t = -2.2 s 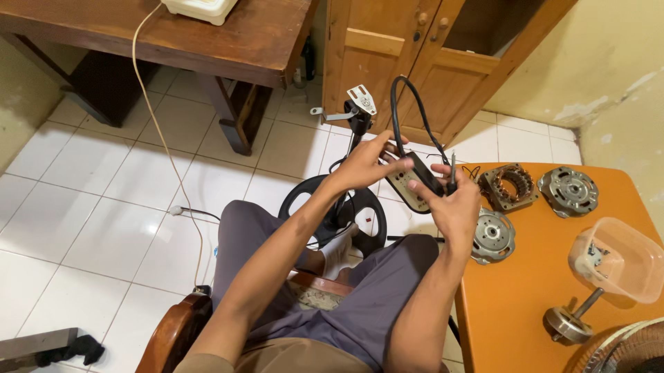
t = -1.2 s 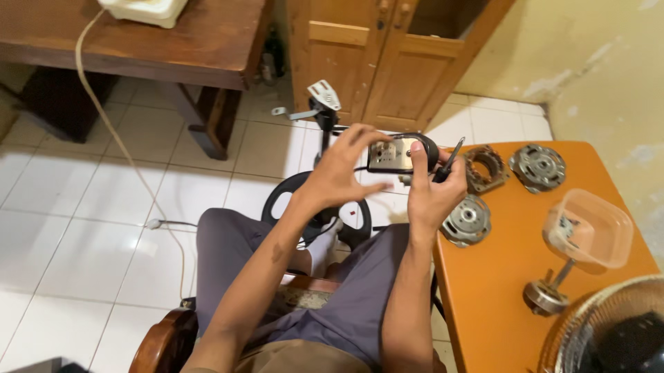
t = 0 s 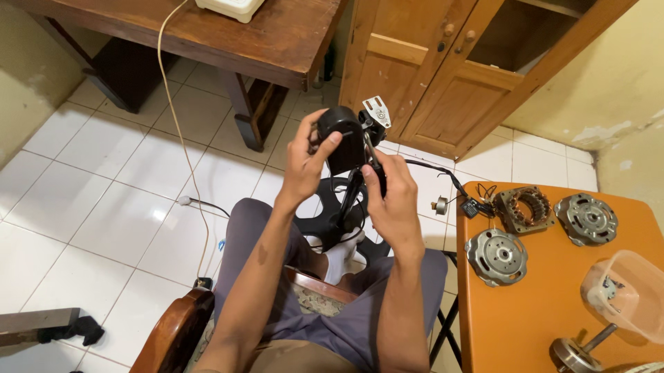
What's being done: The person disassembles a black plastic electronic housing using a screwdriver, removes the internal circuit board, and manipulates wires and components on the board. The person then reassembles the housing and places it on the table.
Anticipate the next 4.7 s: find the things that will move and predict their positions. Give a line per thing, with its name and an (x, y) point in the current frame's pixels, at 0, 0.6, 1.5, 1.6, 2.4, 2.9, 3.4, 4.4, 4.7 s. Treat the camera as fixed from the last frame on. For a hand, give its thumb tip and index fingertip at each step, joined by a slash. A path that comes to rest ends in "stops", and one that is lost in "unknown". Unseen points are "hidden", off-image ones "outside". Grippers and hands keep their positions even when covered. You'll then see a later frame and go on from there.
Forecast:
black plastic switch housing with cables: (341, 139) (295, 152) (312, 150) (321, 151) (452, 173) (510, 218) (517, 235) (459, 191) (446, 160)
black-handled screwdriver: (376, 166) (316, 167) (349, 170) (357, 172) (490, 223) (541, 270) (585, 284) (478, 223) (469, 188)
left hand: (336, 135)/(332, 114) (288, 152)/(287, 134) (313, 151)/(306, 128) (324, 152)/(316, 129) (464, 187)/(463, 159) (527, 230)/(528, 200) (543, 240)/(550, 226) (450, 211)/(448, 187) (397, 199)/(393, 175)
right hand: (365, 167)/(370, 149) (310, 171)/(314, 159) (338, 172)/(343, 155) (347, 174)/(352, 160) (480, 218)/(493, 212) (528, 271)/(545, 255) (548, 273)/(568, 259) (464, 212)/(461, 194) (459, 182)/(449, 168)

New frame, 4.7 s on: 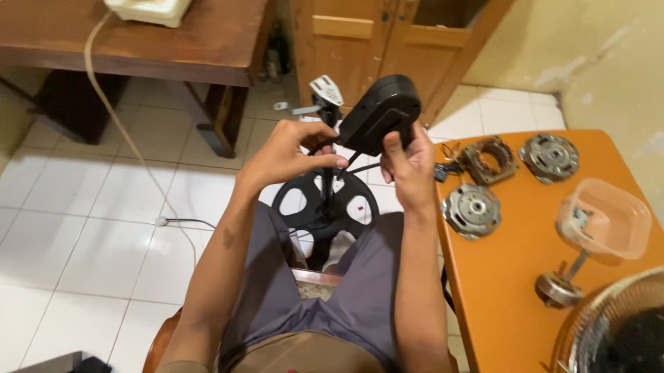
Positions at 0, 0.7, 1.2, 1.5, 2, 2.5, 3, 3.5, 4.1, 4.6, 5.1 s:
black plastic switch housing with cables: (380, 115) (388, 69) (436, 78) (489, 111) (596, 220) (567, 278) (563, 279) (552, 286) (553, 282) (552, 281) (559, 281)
black-handled screwdriver: (407, 138) (431, 124) (449, 113) (496, 149) (612, 261) (595, 308) (578, 306) (574, 314) (626, 328) (661, 324) (641, 306)
left hand: (342, 164)/(336, 141) (297, 75)/(302, 68) (350, 78)/(355, 74) (455, 123)/(463, 93) (585, 204)/(598, 192) (566, 267)/(571, 255) (573, 295)/(584, 267) (534, 302)/(575, 278) (548, 306)/(571, 271) (548, 304)/(568, 269) (561, 307)/(572, 271)
right hand: (393, 133)/(387, 122) (398, 87)/(395, 73) (438, 96)/(444, 88) (494, 128)/(489, 132) (607, 240)/(611, 230) (573, 298)/(591, 295) (563, 298)/(581, 300) (565, 309)/(581, 303) (612, 317)/(657, 317) (644, 315)/outside (628, 301)/(658, 299)

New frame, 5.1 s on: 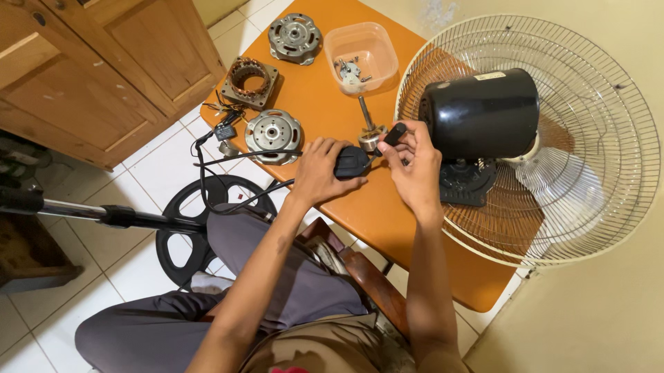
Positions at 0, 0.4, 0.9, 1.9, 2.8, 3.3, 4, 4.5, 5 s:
black-handled screwdriver: (390, 140) (381, 142) stops
left hand: (363, 181)/(349, 147) (365, 183)/(349, 149) (371, 185)/(359, 149) (370, 169)/(369, 148) (366, 165)/(363, 154) (369, 168)/(361, 158) (373, 162)/(373, 150) (375, 169)/(358, 153) (372, 165)/(371, 154)
right hand: (382, 144)/(395, 125) (374, 151)/(378, 129) (378, 152)/(376, 129) (365, 152)/(383, 145) (365, 149)/(380, 141) (368, 149)/(382, 144) (375, 153)/(379, 132) (365, 150)/(382, 141) (368, 153)/(381, 130)

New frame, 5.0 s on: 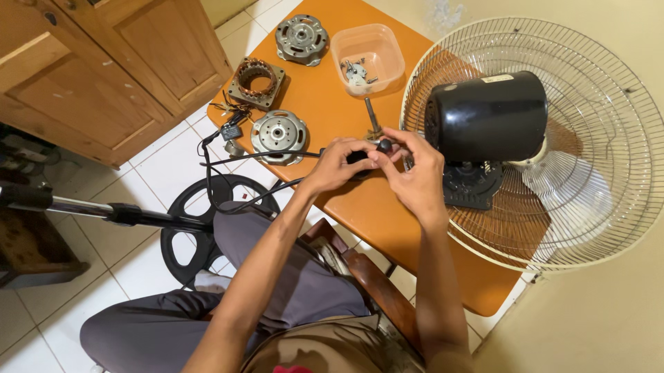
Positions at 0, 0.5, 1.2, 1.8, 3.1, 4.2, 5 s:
left hand: (376, 165)/(375, 154) (377, 168)/(378, 154) (379, 167)/(378, 148) (377, 166)/(374, 148) (374, 163)/(360, 146) (375, 167)/(363, 151) (376, 167)/(373, 151)

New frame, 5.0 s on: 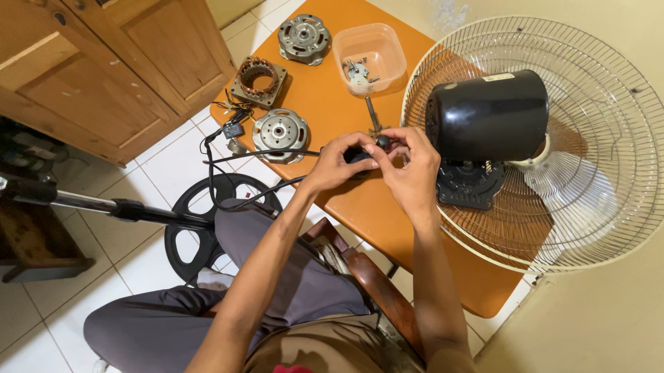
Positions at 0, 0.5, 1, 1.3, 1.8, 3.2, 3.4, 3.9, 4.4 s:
black plastic switch housing with cables: (357, 159) (356, 157) (357, 157) (355, 157) (356, 156) (334, 161) stops
black-handled screwdriver: (381, 143) (381, 144) (383, 144) (379, 146) (383, 143) (331, 128) (327, 130) stops
left hand: (376, 165)/(373, 148) (377, 167)/(370, 151) (372, 165)/(373, 151) (373, 165)/(368, 149) (375, 162)/(370, 146) (329, 182)/(321, 130) stops
right hand: (371, 145)/(383, 132) (370, 145)/(386, 132) (373, 148)/(388, 131) (368, 152)/(386, 142) (370, 146)/(382, 136) (323, 132)/(333, 108) (322, 136)/(331, 117) (322, 136)/(332, 117) (321, 139)/(320, 117)

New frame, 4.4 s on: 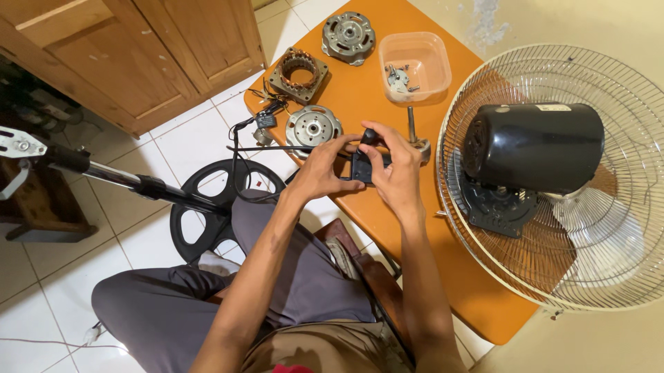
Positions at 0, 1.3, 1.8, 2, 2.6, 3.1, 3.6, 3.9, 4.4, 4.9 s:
left hand: (361, 189)/(358, 136) (365, 154)/(367, 138) (363, 153)/(362, 139) (364, 153)/(364, 135) (368, 148)/(353, 141) (362, 147)/(361, 132) (361, 151)/(365, 134) (366, 149)/(360, 135) (366, 157)/(360, 139) (371, 151)/(360, 132)
right hand: (364, 146)/(368, 123) (369, 140)/(378, 130) (361, 139)/(378, 133) (365, 138)/(378, 128) (361, 138)/(376, 126) (356, 145)/(374, 120) (364, 140)/(370, 119) (360, 140)/(372, 127) (362, 143)/(373, 129) (367, 182)/(373, 155)

